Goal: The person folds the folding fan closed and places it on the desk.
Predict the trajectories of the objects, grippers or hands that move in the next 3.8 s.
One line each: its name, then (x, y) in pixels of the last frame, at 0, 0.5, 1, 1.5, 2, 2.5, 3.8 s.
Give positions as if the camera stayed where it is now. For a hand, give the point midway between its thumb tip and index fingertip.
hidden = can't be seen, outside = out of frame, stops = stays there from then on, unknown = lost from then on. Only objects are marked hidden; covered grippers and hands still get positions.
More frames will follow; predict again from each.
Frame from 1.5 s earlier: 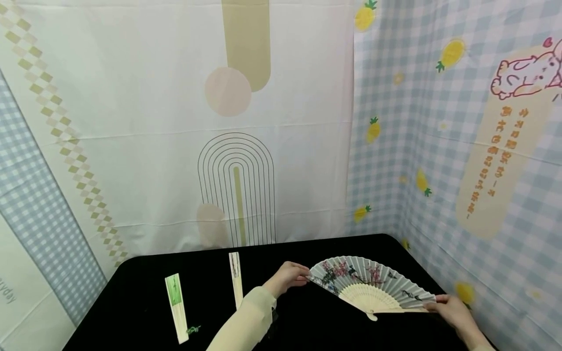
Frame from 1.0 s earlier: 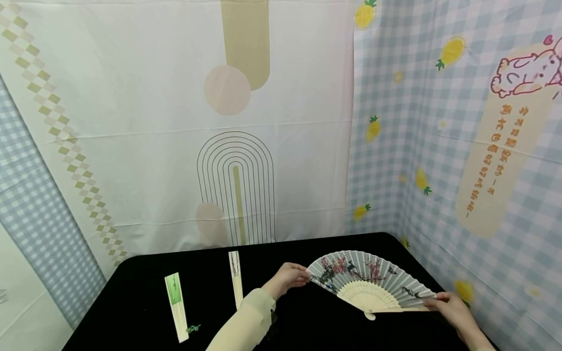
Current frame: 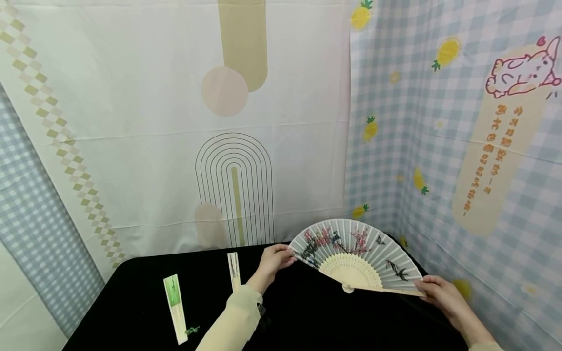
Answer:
white folding fan with blossoms and birds: (351, 254) (339, 227) (333, 206) (327, 208) (326, 208) (323, 210) (308, 221)
left hand: (294, 250) (278, 228) (263, 215) (254, 217) (257, 216) (254, 217) (240, 217)
right hand: (416, 279) (411, 250) (413, 231) (394, 235) (354, 238) (339, 239) (321, 247)

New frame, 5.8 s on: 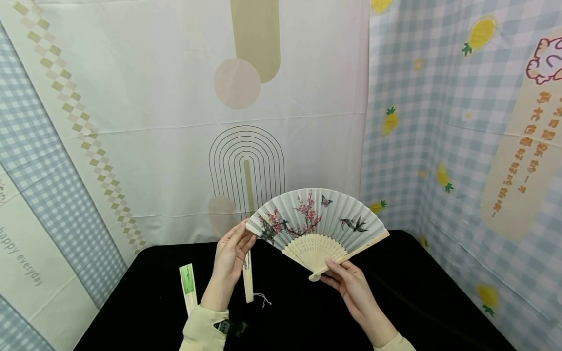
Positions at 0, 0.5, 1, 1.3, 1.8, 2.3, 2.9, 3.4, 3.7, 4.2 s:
white folding fan with blossoms and birds: (315, 232) (313, 237) (310, 242) (309, 245) (306, 249) (304, 249) (302, 253) (301, 255) (299, 257) (298, 260)
left hand: (248, 222) (248, 223) (247, 227) (248, 229) (247, 231) stops
right hand: (327, 258) (323, 262) (320, 268) (318, 269) (314, 271) (312, 272) (310, 274) (308, 276) (307, 279) (305, 281)

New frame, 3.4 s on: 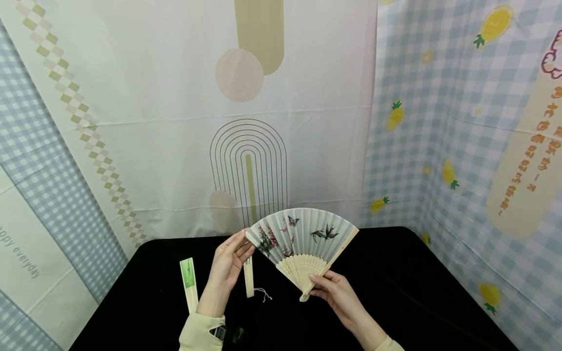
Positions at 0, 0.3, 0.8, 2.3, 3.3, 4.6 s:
white folding fan with blossoms and birds: (302, 252) (301, 254) (299, 257) (296, 261) (296, 263) (294, 269)
right hand: (309, 273) (308, 276) (306, 278) (303, 283) (302, 286) (299, 290)

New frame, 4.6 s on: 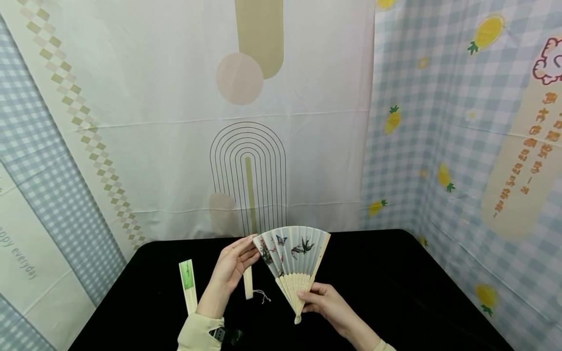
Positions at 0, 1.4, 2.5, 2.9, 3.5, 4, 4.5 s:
white folding fan with blossoms and birds: (292, 270) (292, 276) (290, 279) (291, 280) (290, 283) stops
left hand: (256, 236) (261, 239) (264, 242) (264, 242) (268, 243) stops
right hand: (298, 291) (295, 297) (294, 302) (293, 302) (291, 305) stops

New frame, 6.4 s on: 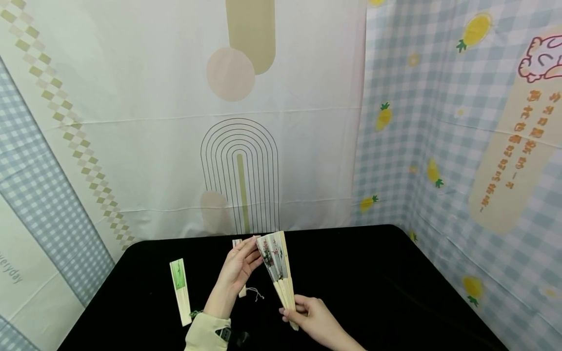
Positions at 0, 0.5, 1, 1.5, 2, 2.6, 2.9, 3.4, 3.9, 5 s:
white folding fan with blossoms and birds: (280, 276) (281, 276) (279, 279) (278, 283) (282, 280) (304, 260) (313, 253) (316, 257) (312, 262) (309, 267)
left hand: (260, 237) (262, 239) (265, 243) (266, 243) (273, 242) (300, 235) (313, 236) (316, 242) (311, 252) (309, 257)
right hand: (284, 306) (285, 306) (283, 308) (282, 309) (285, 307) (304, 282) (310, 273) (315, 274) (315, 281) (315, 284)

